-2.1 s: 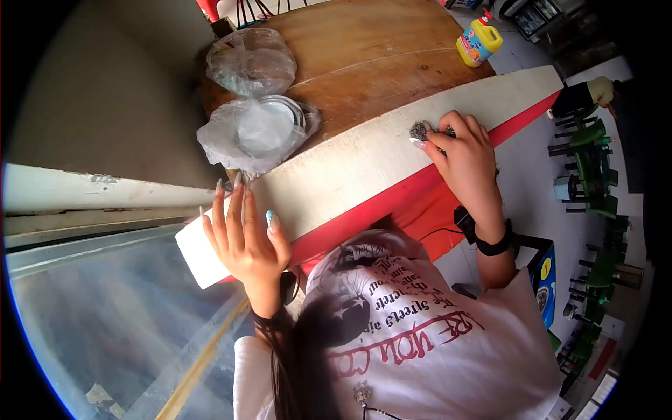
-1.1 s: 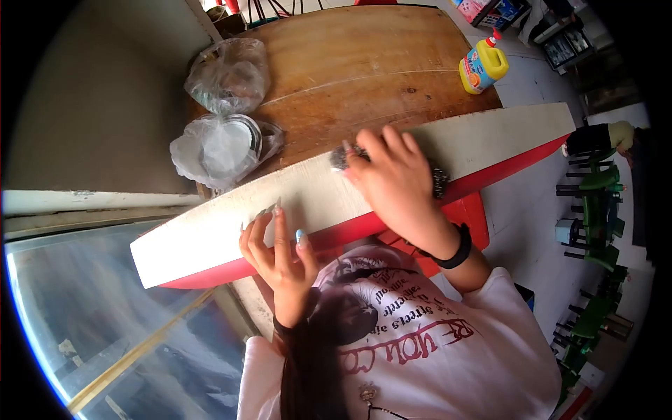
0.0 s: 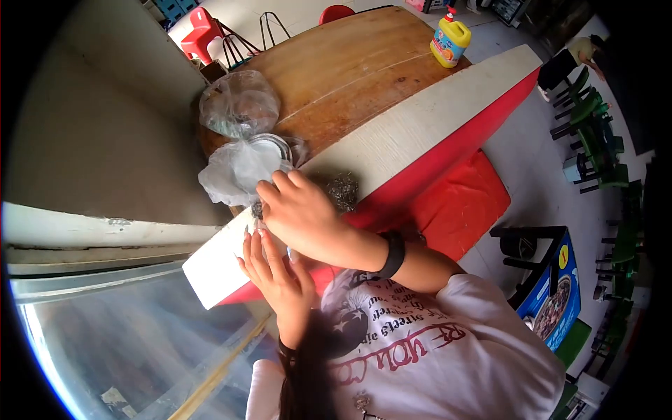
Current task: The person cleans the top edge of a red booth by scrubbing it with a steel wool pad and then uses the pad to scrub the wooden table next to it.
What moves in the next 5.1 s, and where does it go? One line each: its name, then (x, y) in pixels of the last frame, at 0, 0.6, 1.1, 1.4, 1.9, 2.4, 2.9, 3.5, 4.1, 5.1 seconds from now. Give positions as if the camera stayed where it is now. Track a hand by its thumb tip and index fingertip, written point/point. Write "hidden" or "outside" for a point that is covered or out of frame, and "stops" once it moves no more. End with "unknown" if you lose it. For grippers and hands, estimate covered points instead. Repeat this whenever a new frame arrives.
steel wool pad: (340, 192) (399, 124) (416, 154) (444, 95) (467, 98) (475, 80) (446, 108) (475, 92) (448, 125) (490, 80)
left hand: (291, 253)/(263, 230) (318, 235)/(302, 203) (361, 194)/(344, 157) (452, 130)/(440, 94) (436, 139)/(419, 110) (481, 110)/(471, 77) (423, 161)/(402, 125) (477, 122)/(469, 89) (403, 180)/(387, 136) (472, 114)/(453, 80)
right hand: (276, 216)/(284, 211) (401, 134)/(407, 129) (360, 163)/(361, 158) (444, 104)/(446, 100) (430, 110)/(429, 108) (473, 85)/(474, 83) (414, 132)/(415, 131) (471, 100)/(473, 96) (399, 145)/(402, 141) (459, 86)/(458, 84)

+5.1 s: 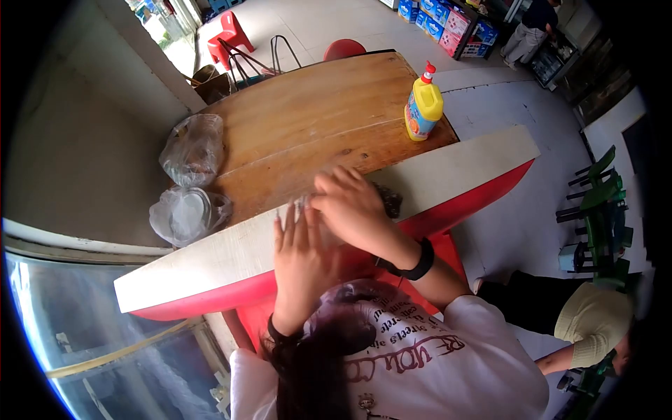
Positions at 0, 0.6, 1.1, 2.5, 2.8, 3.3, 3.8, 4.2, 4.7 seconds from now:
steel wool pad: (385, 201) (375, 183) (422, 186) (399, 195) (409, 189) (494, 146) (503, 150) (524, 148) (498, 156)
left hand: (331, 246)/(307, 204) (381, 223)/(357, 180) (377, 230)/(351, 183) (390, 246)/(383, 203) (351, 267)/(344, 223) (448, 211)/(451, 176) (454, 198)/(457, 166) (462, 197)/(471, 175) (466, 202)/(475, 174)
right hand: (320, 210)/(321, 207) (365, 188)/(368, 185) (362, 192)/(360, 187) (387, 217)/(395, 208) (353, 238)/(360, 227) (494, 151)/(496, 146) (502, 156)/(505, 155) (521, 148)/(524, 151) (496, 161)/(500, 160)

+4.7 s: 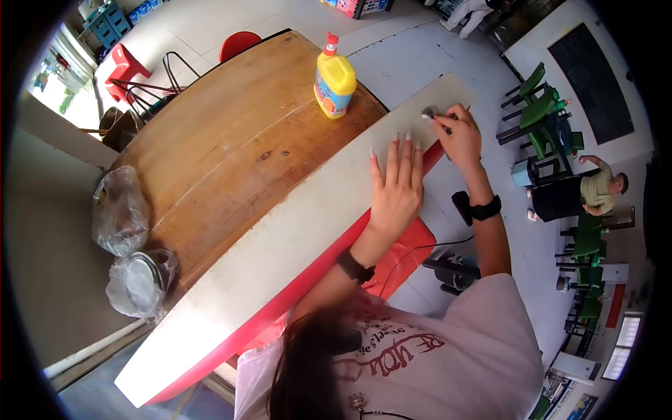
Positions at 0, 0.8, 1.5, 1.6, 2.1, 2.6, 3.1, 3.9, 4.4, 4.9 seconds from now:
steel wool pad: (433, 115) (451, 112) (462, 111) (441, 96) (410, 134) (423, 117) (437, 122) (403, 148) (411, 130) (398, 131)
left hand: (411, 179)/(414, 148) (449, 136)/(441, 107) (424, 140)/(417, 97) (442, 128)/(435, 91) (380, 191)/(359, 141) (433, 146)/(414, 109) (439, 163)/(426, 125) (406, 190)/(387, 155) (421, 170)/(393, 145) (410, 163)/(380, 144)
right hand: (432, 122)/(435, 119) (444, 116)/(444, 115) (420, 111)/(419, 109) (436, 101)/(434, 101) (368, 156)/(373, 154) (419, 121)/(421, 123) (427, 131)/(429, 129) (394, 166)/(391, 157) (400, 140)/(395, 133) (390, 145)/(385, 135)

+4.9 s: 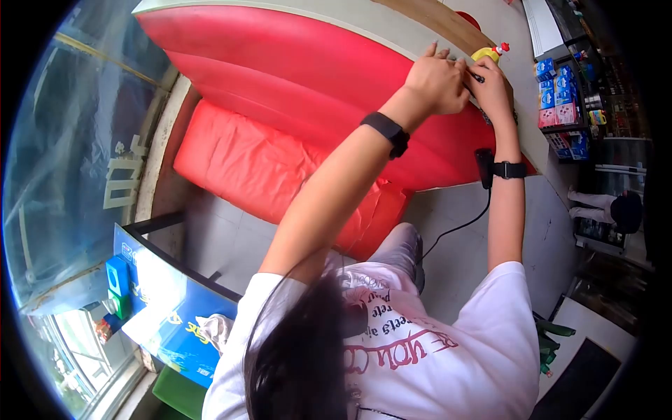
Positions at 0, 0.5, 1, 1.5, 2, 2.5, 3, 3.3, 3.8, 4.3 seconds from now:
steel wool pad: (476, 76) (533, 135) (542, 149) (545, 137) (539, 139) (540, 145) (542, 147) (552, 130) (532, 93) (532, 91)
left hand: (460, 87)/(457, 58) (533, 157)/(538, 131) (539, 174)/(544, 148) (547, 173)/(550, 143) (545, 178)/(546, 152) (547, 178)/(545, 156) (546, 181)/(546, 160) (541, 194)/(542, 172) (521, 149)/(525, 124) (532, 155)/(528, 133)
right hand: (462, 71)/(466, 69) (533, 136)/(532, 134) (539, 152)/(539, 149) (545, 147)/(546, 143) (543, 149)/(540, 143) (542, 153)/(543, 147) (546, 158)/(545, 150) (544, 167)/(543, 160) (518, 130)/(517, 121) (519, 131)/(516, 124)

